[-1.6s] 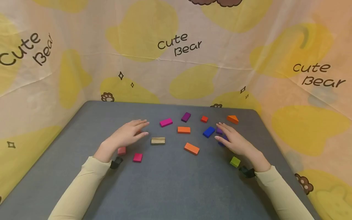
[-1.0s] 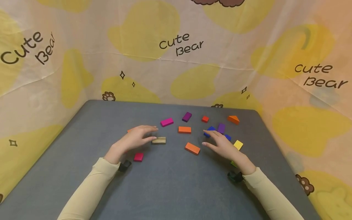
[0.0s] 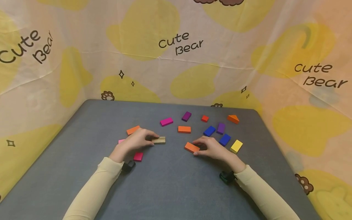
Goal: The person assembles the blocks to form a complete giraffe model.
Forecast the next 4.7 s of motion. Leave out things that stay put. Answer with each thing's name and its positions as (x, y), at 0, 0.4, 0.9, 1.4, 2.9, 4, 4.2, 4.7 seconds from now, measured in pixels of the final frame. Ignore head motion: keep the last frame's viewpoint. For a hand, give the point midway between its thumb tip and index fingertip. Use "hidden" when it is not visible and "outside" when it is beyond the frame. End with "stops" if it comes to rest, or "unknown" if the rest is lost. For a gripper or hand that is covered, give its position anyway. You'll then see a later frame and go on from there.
natural wood rectangular block: (159, 140) (159, 140) (159, 140) (160, 142) (170, 153) stops
left hand: (154, 142) (154, 141) (154, 141) (155, 142) (165, 153) (164, 153) (163, 153) (161, 157)

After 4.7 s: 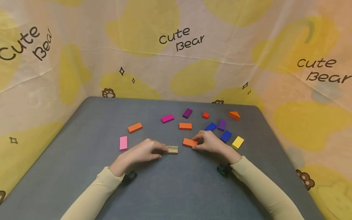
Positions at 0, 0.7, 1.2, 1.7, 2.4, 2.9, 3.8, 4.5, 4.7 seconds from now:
orange rectangular block: (190, 143) (178, 140) (173, 141) stops
right hand: (190, 145) (179, 142) (173, 142) (171, 144) (171, 144) (171, 143) (200, 128) (222, 131) (224, 133)

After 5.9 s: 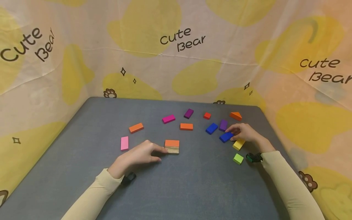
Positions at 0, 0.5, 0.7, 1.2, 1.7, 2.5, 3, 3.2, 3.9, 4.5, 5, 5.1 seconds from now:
blue rectangular block: (227, 137) (225, 135) (220, 134) (203, 139) (193, 144) (187, 150) stops
right hand: (227, 136) (225, 135) (220, 135) (204, 139) (193, 146) (188, 151) (187, 152) (187, 152) (187, 152) (187, 152) (204, 132) (208, 129)

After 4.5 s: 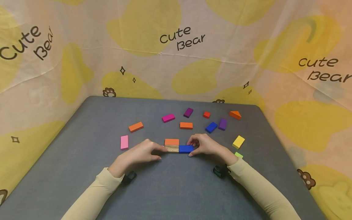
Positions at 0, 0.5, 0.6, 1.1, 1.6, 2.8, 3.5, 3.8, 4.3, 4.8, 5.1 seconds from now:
blue rectangular block: (211, 127) (211, 127) (211, 127) (211, 127) (212, 128) (209, 129) (200, 130) (194, 134) (187, 139) stops
right hand: (186, 151) (204, 131) (208, 128) (213, 124) (213, 125) (210, 128) (202, 131) (196, 134) (189, 139) stops

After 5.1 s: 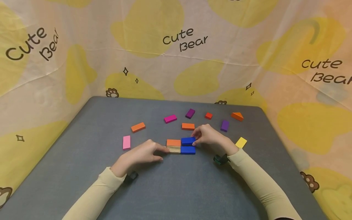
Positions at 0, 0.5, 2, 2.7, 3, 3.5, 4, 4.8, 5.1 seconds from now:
yellow rectangular block: (241, 142) (241, 142) (241, 142) (241, 142) (242, 144) (242, 144) (241, 141) (214, 146) (206, 152)
right hand: (190, 141) (190, 143) (203, 135) (237, 138) (239, 142) (239, 143) (237, 140) (211, 147) (203, 153)

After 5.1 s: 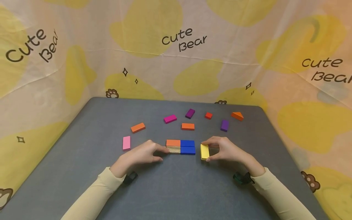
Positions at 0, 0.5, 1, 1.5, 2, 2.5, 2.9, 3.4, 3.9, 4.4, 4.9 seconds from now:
yellow rectangular block: (205, 152) (198, 161) (197, 163) (197, 162) (195, 161) stops
right hand: (202, 153) (195, 162) (194, 164) (197, 163) (196, 163) (195, 163) (194, 162) (194, 161) (189, 151) stops

